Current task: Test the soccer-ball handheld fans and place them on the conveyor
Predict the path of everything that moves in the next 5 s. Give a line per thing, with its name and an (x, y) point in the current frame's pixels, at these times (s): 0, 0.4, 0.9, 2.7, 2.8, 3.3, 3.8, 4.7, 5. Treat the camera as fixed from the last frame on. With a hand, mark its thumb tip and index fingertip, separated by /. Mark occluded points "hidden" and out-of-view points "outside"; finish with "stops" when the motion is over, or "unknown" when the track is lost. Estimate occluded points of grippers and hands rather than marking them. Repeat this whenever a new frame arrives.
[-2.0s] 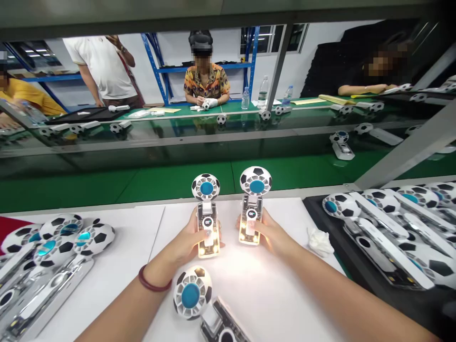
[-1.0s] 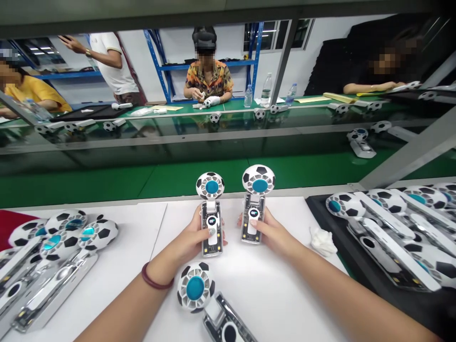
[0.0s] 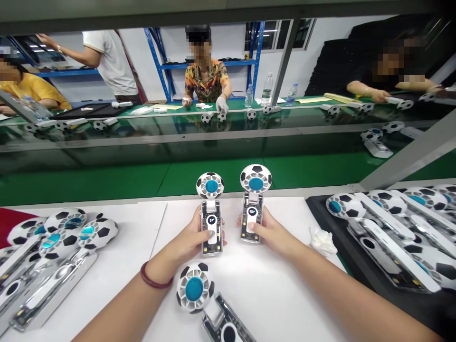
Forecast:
soccer-ball handheld fan: (211, 217) (211, 216) (210, 217) (200, 215) (202, 213) (203, 213) (218, 231) hidden hidden
soccer-ball handheld fan: (254, 204) (253, 205) (255, 205) (308, 147) (285, 153) (322, 141) stops
left hand: (220, 231)/(214, 207) (219, 231)/(213, 207) (218, 232)/(213, 208) (217, 230)/(211, 208) (217, 232)/(211, 209) (219, 235)/(216, 206) (233, 259)/(228, 208) outside/(256, 315) unknown
right hand: (246, 222)/(246, 208) (246, 222)/(246, 209) (247, 224)/(246, 207) (276, 149)/(287, 136) (267, 152)/(280, 135) (204, 203)/(200, 200) (204, 212)/(200, 213) unknown

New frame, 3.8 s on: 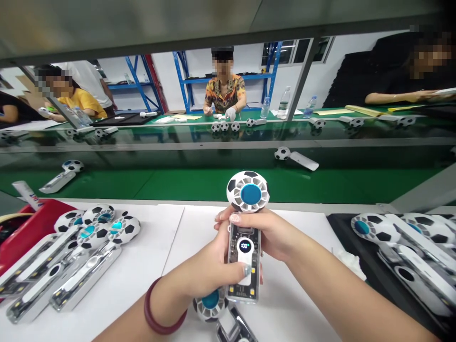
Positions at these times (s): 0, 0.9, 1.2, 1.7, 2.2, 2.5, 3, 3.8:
soccer-ball handheld fan: (245, 237) hidden hidden hidden (243, 174) stops
soccer-ball handheld fan: (224, 319) (224, 319) (224, 319) (218, 307) (211, 293) (189, 240) (200, 242) (198, 244)
left hand: (257, 267)/(248, 217) outside/(294, 319) unknown

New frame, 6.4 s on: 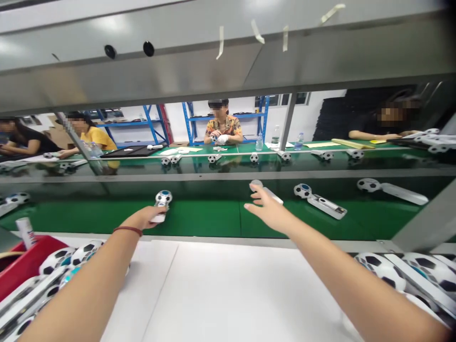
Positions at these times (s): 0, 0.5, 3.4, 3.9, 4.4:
soccer-ball handheld fan: (161, 206) (215, 297) hidden hidden hidden
left hand: (172, 205)/(171, 208) (239, 310)/(233, 271) unknown
right hand: (245, 204)/(250, 185) (220, 240)/(226, 225) unknown

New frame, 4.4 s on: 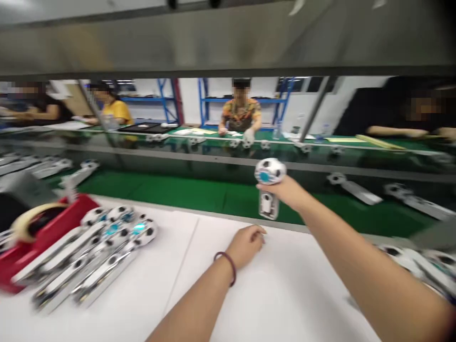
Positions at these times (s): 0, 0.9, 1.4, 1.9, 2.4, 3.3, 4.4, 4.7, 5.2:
left hand: (262, 239)/(269, 236) (300, 254)/(295, 253) (331, 271)/(317, 254) (335, 277)/(324, 260) (337, 278)/(326, 262) (367, 338)/(312, 275) outside outside outside

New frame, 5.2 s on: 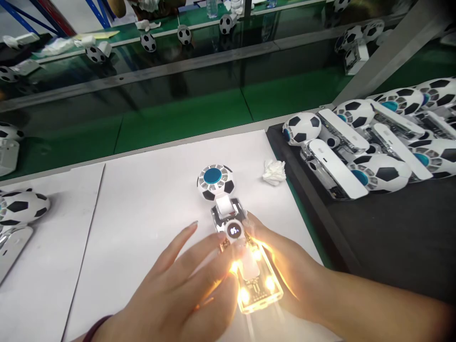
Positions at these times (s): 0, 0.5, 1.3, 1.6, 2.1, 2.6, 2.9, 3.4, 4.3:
soccer-ball handheld fan: (235, 236) (235, 246) (234, 246) (235, 249) (236, 240) (236, 241) stops
left hand: (214, 290)/(233, 292) (207, 280)/(228, 269) (210, 285)/(230, 273) (205, 273)/(214, 261) (243, 257)/(247, 232) (248, 261)/(249, 236) (251, 263)/(249, 236) (249, 264)/(249, 237) (250, 273)/(247, 241)
right hand: (241, 219)/(220, 220) (242, 224)/(220, 221) (238, 228)/(220, 232) (239, 229)/(217, 219) (244, 262)/(223, 226) (240, 272)/(230, 244) (240, 271)/(229, 245) (242, 274)/(231, 247) (242, 266)/(226, 234)

